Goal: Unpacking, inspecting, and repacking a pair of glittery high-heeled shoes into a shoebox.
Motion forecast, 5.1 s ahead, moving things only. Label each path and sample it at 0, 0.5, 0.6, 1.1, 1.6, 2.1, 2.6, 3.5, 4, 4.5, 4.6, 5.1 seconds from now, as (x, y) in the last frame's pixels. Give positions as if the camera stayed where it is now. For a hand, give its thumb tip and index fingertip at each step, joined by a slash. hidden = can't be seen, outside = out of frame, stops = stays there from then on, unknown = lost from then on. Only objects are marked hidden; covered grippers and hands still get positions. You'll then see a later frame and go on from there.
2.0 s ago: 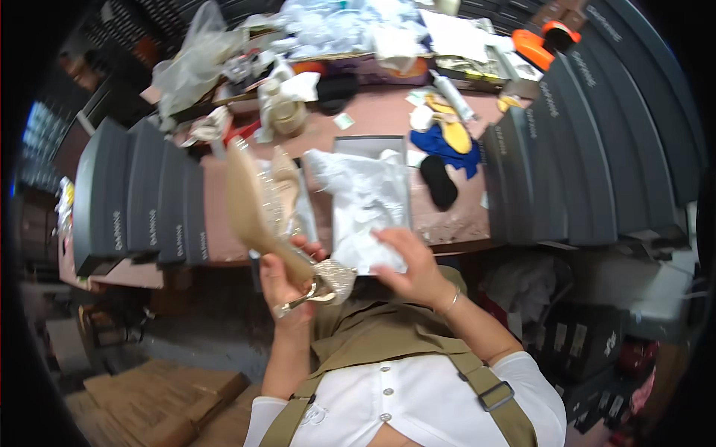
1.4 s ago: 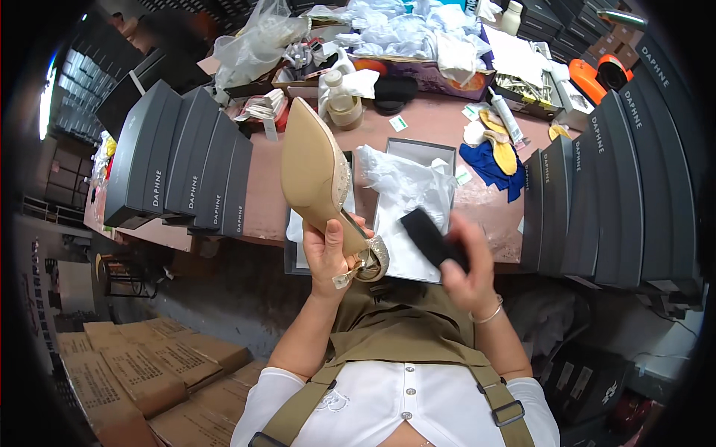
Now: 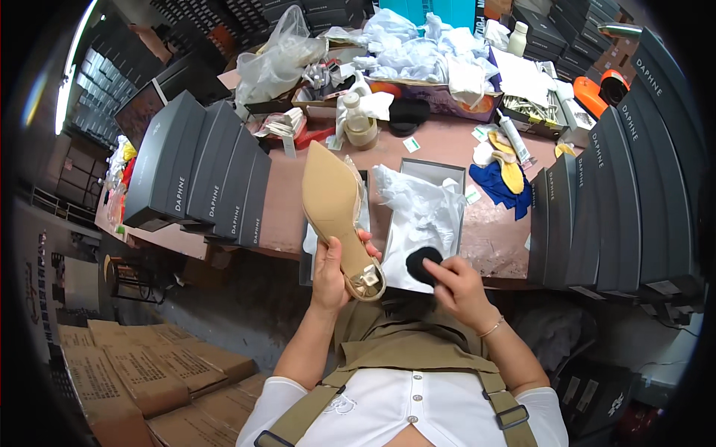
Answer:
glittery gold high-heeled shoe: (342, 227) (358, 236) (359, 242) (403, 227) (418, 237) (435, 247) stops
black sponge pad: (425, 265) (483, 202) (471, 213) stops
translucent wrapping sheet: (420, 201) (420, 201) (420, 201) (451, 136) (410, 228) (380, 188) (369, 222) (318, 220) (313, 205) (344, 238) (348, 238) (370, 231)
left hand: (333, 236)/(356, 227) (345, 247)/(369, 244) (355, 252)/(371, 247) (407, 240)/(393, 215) (378, 211)/(389, 206) (257, 240)/(270, 228) (270, 251)/(280, 238) (239, 234)/(247, 219) (248, 239)/(257, 219) (297, 267)/(296, 255) (289, 270)/(281, 264) (307, 234)/(300, 222)
right hand: (435, 286)/(422, 265) (478, 219)/(480, 199) (451, 214)/(455, 186) (475, 137)/(476, 133) (458, 206)/(448, 213) (538, 132)/(530, 133) (497, 135)/(516, 122) (424, 256)/(424, 246) (444, 178)/(416, 176) (429, 212)/(438, 192) (421, 210)/(428, 199) (445, 218)/(440, 213)

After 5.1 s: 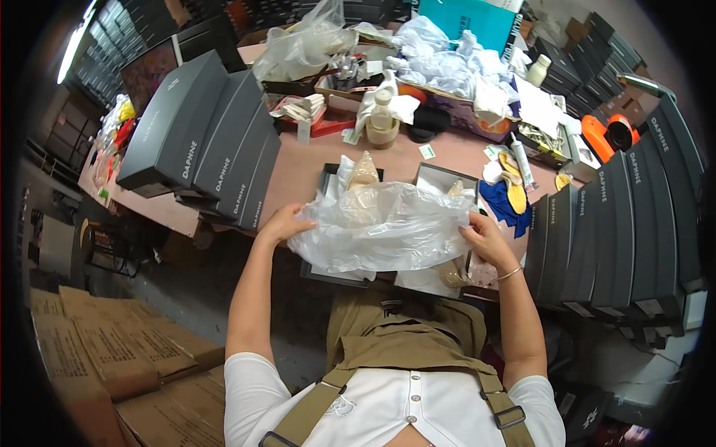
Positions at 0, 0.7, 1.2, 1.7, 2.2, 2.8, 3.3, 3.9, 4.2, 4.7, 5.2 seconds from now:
glittery gold high-heeled shoe: (361, 190) (361, 190) (361, 190) (361, 190) (361, 190) (361, 190) (364, 200) (380, 339) (407, 340) (410, 333) (398, 318)
translucent wrapping sheet: (383, 229) (404, 237) (404, 244) (409, 252) (399, 245) (391, 220) (455, 193) (390, 271) (405, 260) (401, 273) (396, 262)
left hand: (314, 223)/(306, 209) (315, 225)/(315, 215) (301, 221)/(302, 211) (315, 229)/(318, 234) (293, 232)/(317, 216) (293, 201)/(304, 182) (358, 211)/(344, 195) (379, 303)/(408, 307) (413, 302)/(419, 289) (414, 320)/(420, 298) (397, 303)/(402, 286)
right hand: (459, 227)/(454, 223) (482, 236)/(488, 219) (504, 232)/(502, 233) (517, 245)/(511, 241) (457, 246)/(458, 237) (443, 227)/(442, 218) (482, 200)/(482, 202) (439, 301)/(424, 278) (451, 321)/(442, 294) (465, 300)/(459, 285) (459, 285)/(450, 245)

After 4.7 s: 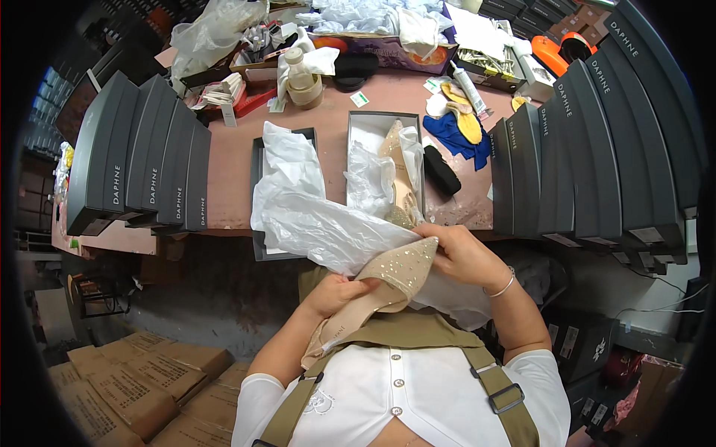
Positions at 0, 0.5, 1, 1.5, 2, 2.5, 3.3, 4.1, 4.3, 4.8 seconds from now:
glittery gold high-heeled shoe: (371, 299) (354, 282) (332, 308) (345, 302) (337, 293) (369, 279) (362, 279) (366, 263) (354, 263) (336, 240)
translucent wrapping sheet: (347, 235) (344, 226) (371, 263) (391, 272) (377, 255) (353, 224) (337, 232) (343, 208) (331, 214) (285, 147)
left hand: (376, 283)/(379, 257) (355, 268)/(357, 247) (346, 270)/(353, 233) (365, 277)/(366, 243) (343, 265)/(341, 228) (343, 243)/(327, 207) (334, 244)/(318, 204) (347, 222)/(329, 197) (336, 223)/(317, 198) (319, 192)/(294, 140)
right hand: (425, 251)/(414, 235) (411, 236)/(390, 193) (384, 277)/(372, 267) (417, 237)/(415, 224) (422, 238)/(425, 235) (342, 229)/(348, 226) (357, 280)/(355, 267) (375, 232)/(367, 194) (362, 239)/(358, 199) (379, 163)/(380, 148)

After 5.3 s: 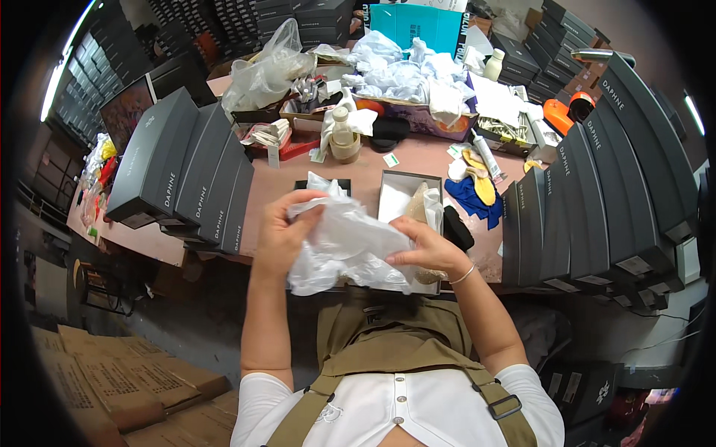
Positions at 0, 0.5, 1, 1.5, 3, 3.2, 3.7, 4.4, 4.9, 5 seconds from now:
glittery gold high-heeled shoe: (418, 218) (418, 218) (418, 218) (418, 218) (418, 218) (418, 218) (418, 218) (418, 218) (420, 239) (417, 236)
glittery gold high-heeled shoe: (346, 257) (331, 231) stops
translucent wrapping sheet: (347, 246) (348, 260) (369, 249) (383, 229) (382, 257) (380, 254) (371, 256) (378, 247) (467, 207) (457, 202)
left hand: (322, 207)/(324, 199) (260, 232)/(261, 229) (297, 241)/(297, 236) (283, 231)/(286, 232) (289, 249)/(295, 238) (284, 250)/(295, 222) (284, 226)/(285, 224) (291, 195)/(289, 191) (424, 241)/(423, 243) (419, 237)/(423, 241)
right hand: (388, 263)/(385, 228) (440, 270)/(441, 254) (452, 230)/(462, 210) (484, 226)/(487, 224) (490, 263)/(482, 255) (436, 251)/(427, 218) (404, 252)/(410, 241) (401, 247)/(398, 218) (487, 213)/(487, 204) (481, 209)/(480, 201)

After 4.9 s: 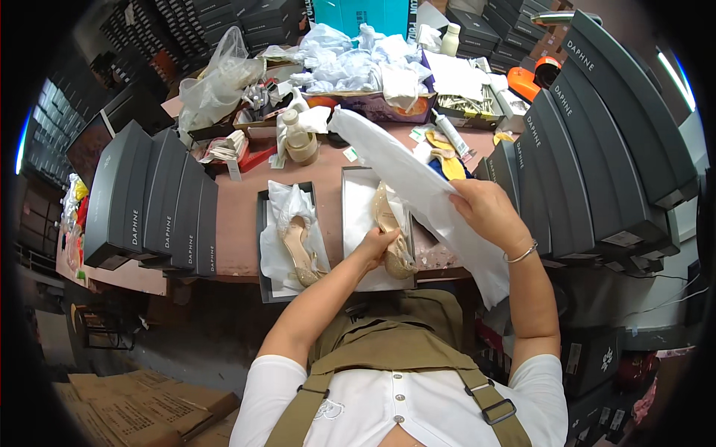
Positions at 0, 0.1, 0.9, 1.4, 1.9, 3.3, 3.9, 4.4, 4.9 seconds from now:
glittery gold high-heeled shoe: (390, 231) (387, 229) (372, 339) (366, 325) (369, 329) (352, 340) (375, 328) (367, 312) (362, 305)
translucent wrapping sheet: (431, 196) (418, 192) (357, 270) (351, 283) (347, 288) (384, 297) (367, 278) (359, 268) (346, 255)
left hand: (396, 232)/(397, 233) (391, 229)/(396, 232) (358, 297)/(363, 277) (369, 309)/(371, 288) (366, 318)/(368, 300) (359, 317)/(357, 291) (358, 277)/(343, 253) (357, 281)/(341, 245) (347, 276)/(330, 245)
right hand: (454, 198)/(453, 189) (446, 195)/(444, 186) (401, 302)/(376, 272) (404, 282)/(390, 268) (404, 279)/(384, 246) (416, 277)/(424, 274) (352, 267)/(359, 265) (376, 310)/(368, 284) (364, 275)/(360, 247)

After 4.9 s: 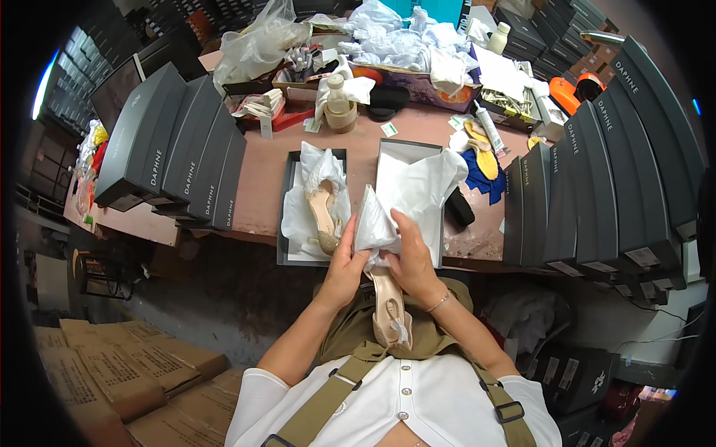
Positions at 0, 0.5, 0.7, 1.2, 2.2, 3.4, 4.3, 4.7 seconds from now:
glittery gold high-heeled shoe: (384, 279) (399, 284) (396, 282) (429, 227) (413, 246) (493, 210) stops
glittery gold high-heeled shoe: (321, 205) (321, 205) (321, 205) (326, 209) (366, 241) (396, 245) (410, 246) (453, 258)
translucent wrapping sheet: (321, 169) (321, 169) (321, 169) (321, 169) (359, 298) (380, 199) (372, 182) hidden
translucent wrapping sheet: (375, 226) (389, 226) (383, 223) (416, 176) (411, 303) (493, 240) stops
white fabric shoe bag: (300, 216) (300, 216) (300, 216) (300, 216) (300, 216) (300, 216) (396, 156) (407, 190)
left hand: (372, 248)/(358, 214) (391, 242)/(376, 216) (388, 235)/(376, 214) (326, 224)/(335, 197) (356, 222)/(377, 228) (318, 166)/(315, 149) (330, 164)/(341, 142) (354, 210)/(359, 202)
right hand: (389, 250)/(390, 221) (408, 254)/(407, 218) (404, 253)/(402, 218) (417, 243)/(413, 222) (429, 225)/(396, 231) (428, 295)/(400, 262) (474, 306)/(414, 280) (481, 277)/(438, 261)

